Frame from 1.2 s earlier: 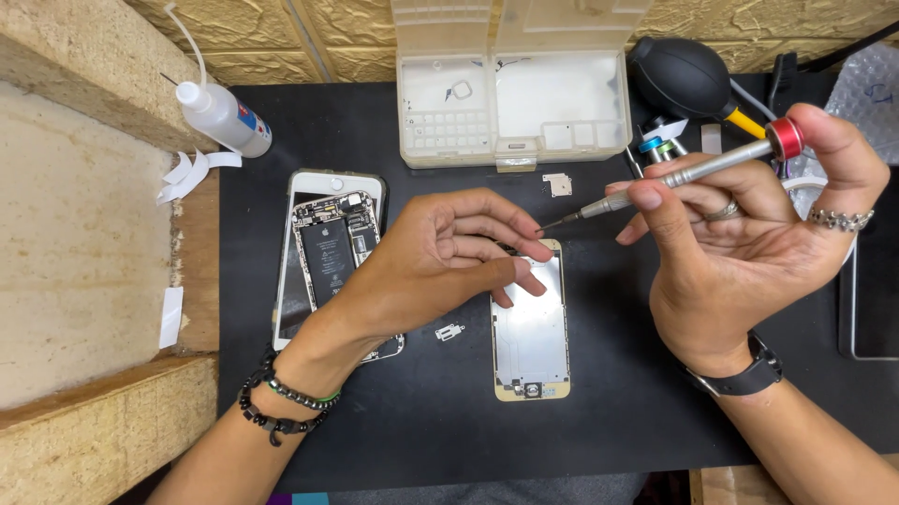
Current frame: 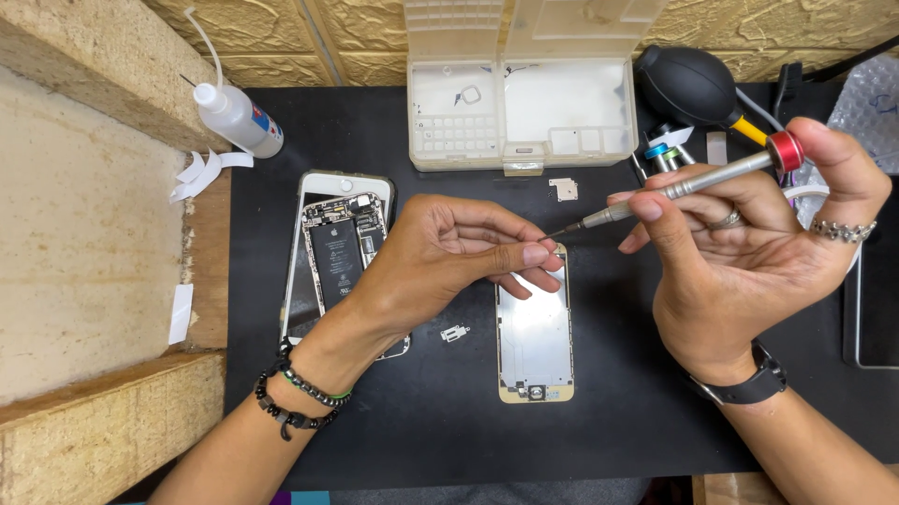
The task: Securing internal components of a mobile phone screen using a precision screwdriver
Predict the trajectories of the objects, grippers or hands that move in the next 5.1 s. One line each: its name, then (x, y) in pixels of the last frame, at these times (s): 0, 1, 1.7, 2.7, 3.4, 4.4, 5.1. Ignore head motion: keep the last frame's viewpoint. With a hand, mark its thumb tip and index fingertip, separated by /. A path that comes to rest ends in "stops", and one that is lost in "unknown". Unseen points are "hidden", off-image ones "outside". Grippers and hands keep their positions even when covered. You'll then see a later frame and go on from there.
silver precision screwdriver with red cap: (677, 189) (674, 194) (673, 193) (676, 193) (668, 214) (636, 234) (628, 236)
left hand: (543, 254)/(553, 252) (547, 257)/(547, 255) (546, 254)/(549, 253) (548, 256)/(551, 255) (542, 280)/(533, 244) (519, 265)/(513, 264) (523, 262)/(518, 261)
right hand: (648, 181)/(788, 138) (638, 181)/(790, 135) (629, 186)/(787, 133) (632, 184)/(792, 134) (621, 213)/(736, 177) (588, 239)/(677, 221) (586, 244)/(682, 220)

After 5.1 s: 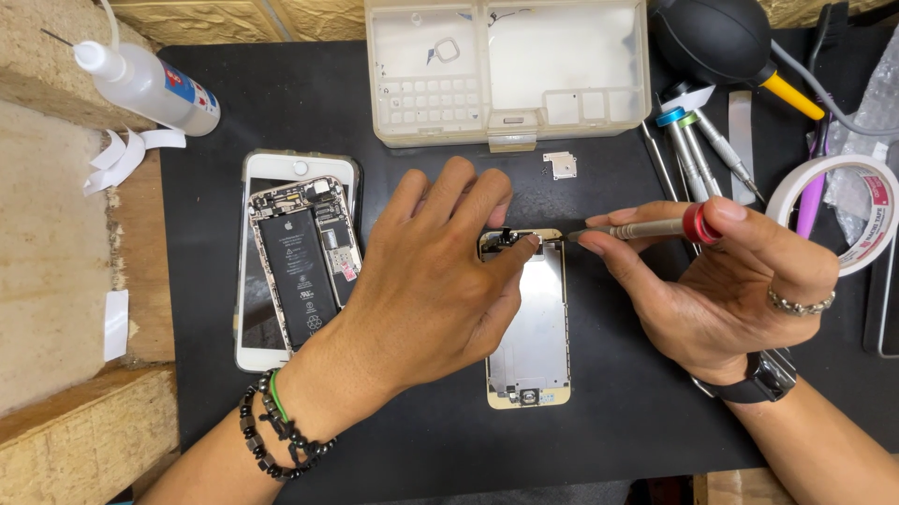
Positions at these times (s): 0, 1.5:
silver precision screwdriver with red cap: (642, 229) (623, 231)
left hand: (515, 260)/(508, 258) (491, 275)/(507, 256)
right hand: (590, 235)/(713, 213) (597, 230)/(694, 210)

